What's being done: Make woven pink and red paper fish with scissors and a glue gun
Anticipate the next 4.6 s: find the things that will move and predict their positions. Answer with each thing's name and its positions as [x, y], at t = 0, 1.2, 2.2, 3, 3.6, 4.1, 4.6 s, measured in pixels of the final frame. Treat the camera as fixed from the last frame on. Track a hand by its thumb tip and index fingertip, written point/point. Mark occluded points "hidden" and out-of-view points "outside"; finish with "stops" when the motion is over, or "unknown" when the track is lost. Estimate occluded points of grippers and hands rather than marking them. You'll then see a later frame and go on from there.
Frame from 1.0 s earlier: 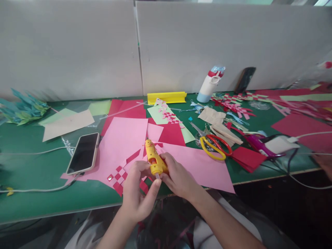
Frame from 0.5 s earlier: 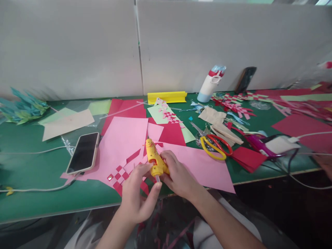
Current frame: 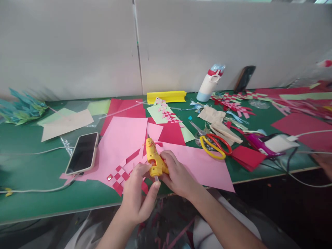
yellow hot glue gun: [155, 160] [154, 161] [157, 162] [179, 143] [176, 143] [171, 139] [180, 139]
left hand: [154, 183]/[153, 168] [153, 180]/[151, 166] [161, 190]/[158, 173] [138, 175]/[143, 183] [134, 170]/[131, 189] stops
right hand: [158, 170]/[158, 160] [155, 170]/[161, 160] [158, 172]/[157, 161] [181, 152]/[171, 152] [178, 152]/[170, 155] [174, 144]/[169, 154] [183, 142]/[180, 153]

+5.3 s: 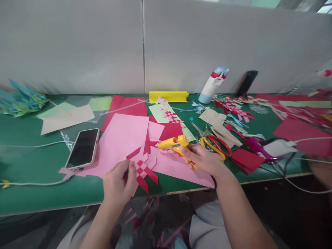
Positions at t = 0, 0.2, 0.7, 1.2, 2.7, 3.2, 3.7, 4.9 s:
yellow hot glue gun: [176, 145] [176, 145] [195, 132] [180, 143] [172, 148] [161, 153] stops
left hand: [131, 164]/[129, 180] [130, 162]/[128, 178] [131, 161]/[131, 173] [134, 160]/[137, 158] [142, 161]/[140, 159] stops
right hand: [180, 149]/[181, 157] [179, 150]/[182, 157] [200, 136]/[196, 144] [184, 149]/[186, 155] [176, 147]/[177, 163] [165, 154]/[169, 168] stops

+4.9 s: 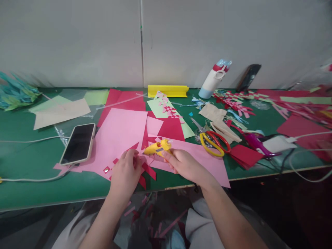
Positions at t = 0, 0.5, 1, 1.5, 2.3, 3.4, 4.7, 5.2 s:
yellow hot glue gun: [159, 149] [159, 150] [164, 146] [167, 144] [170, 142] [171, 142] [192, 131] [195, 135]
left hand: [137, 157]/[137, 154] [137, 157]/[137, 154] [139, 156]/[136, 149] [140, 158]/[139, 156] [142, 161]/[145, 155] [142, 161]/[143, 154] [141, 162]/[144, 157] [142, 162]/[144, 159]
right hand: [162, 150]/[168, 165] [162, 152]/[167, 164] [167, 145]/[168, 160] [169, 142]/[169, 158] [173, 140]/[172, 156] [174, 141]/[172, 155] [193, 132]/[189, 143] [192, 141]/[194, 143]

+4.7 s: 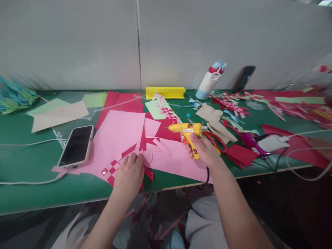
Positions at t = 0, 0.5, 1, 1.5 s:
yellow hot glue gun: [188, 131] [192, 136] [188, 149] [203, 148]
left hand: [139, 163]/[141, 158] [139, 163]/[142, 160] [143, 162]/[146, 158] [175, 183]/[183, 173]
right hand: [189, 132]/[186, 144] [188, 142]/[191, 143] [193, 157]/[195, 150] [206, 158]/[209, 150]

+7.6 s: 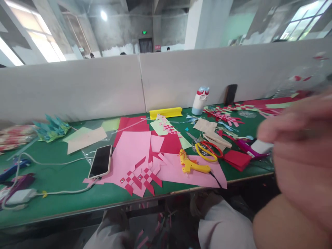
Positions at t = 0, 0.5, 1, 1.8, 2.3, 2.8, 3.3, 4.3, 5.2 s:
woven pink and red paper fish: [130, 180] [130, 180] [130, 180] [126, 172] [129, 162] [128, 160] [126, 160] stops
woven pink and red paper fish: [147, 176] [147, 176] [147, 176] [143, 173] [144, 171] [144, 171] [142, 172] stops

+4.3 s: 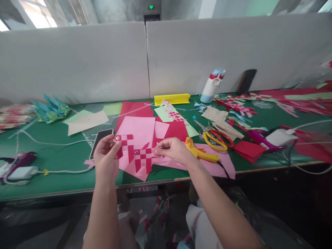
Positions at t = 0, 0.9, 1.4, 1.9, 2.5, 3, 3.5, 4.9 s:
left hand: [121, 142]/[113, 136] [121, 142]/[118, 137] [136, 152]/[134, 151] [138, 151]/[135, 151] [137, 152]/[134, 151] [141, 152]/[136, 151] stops

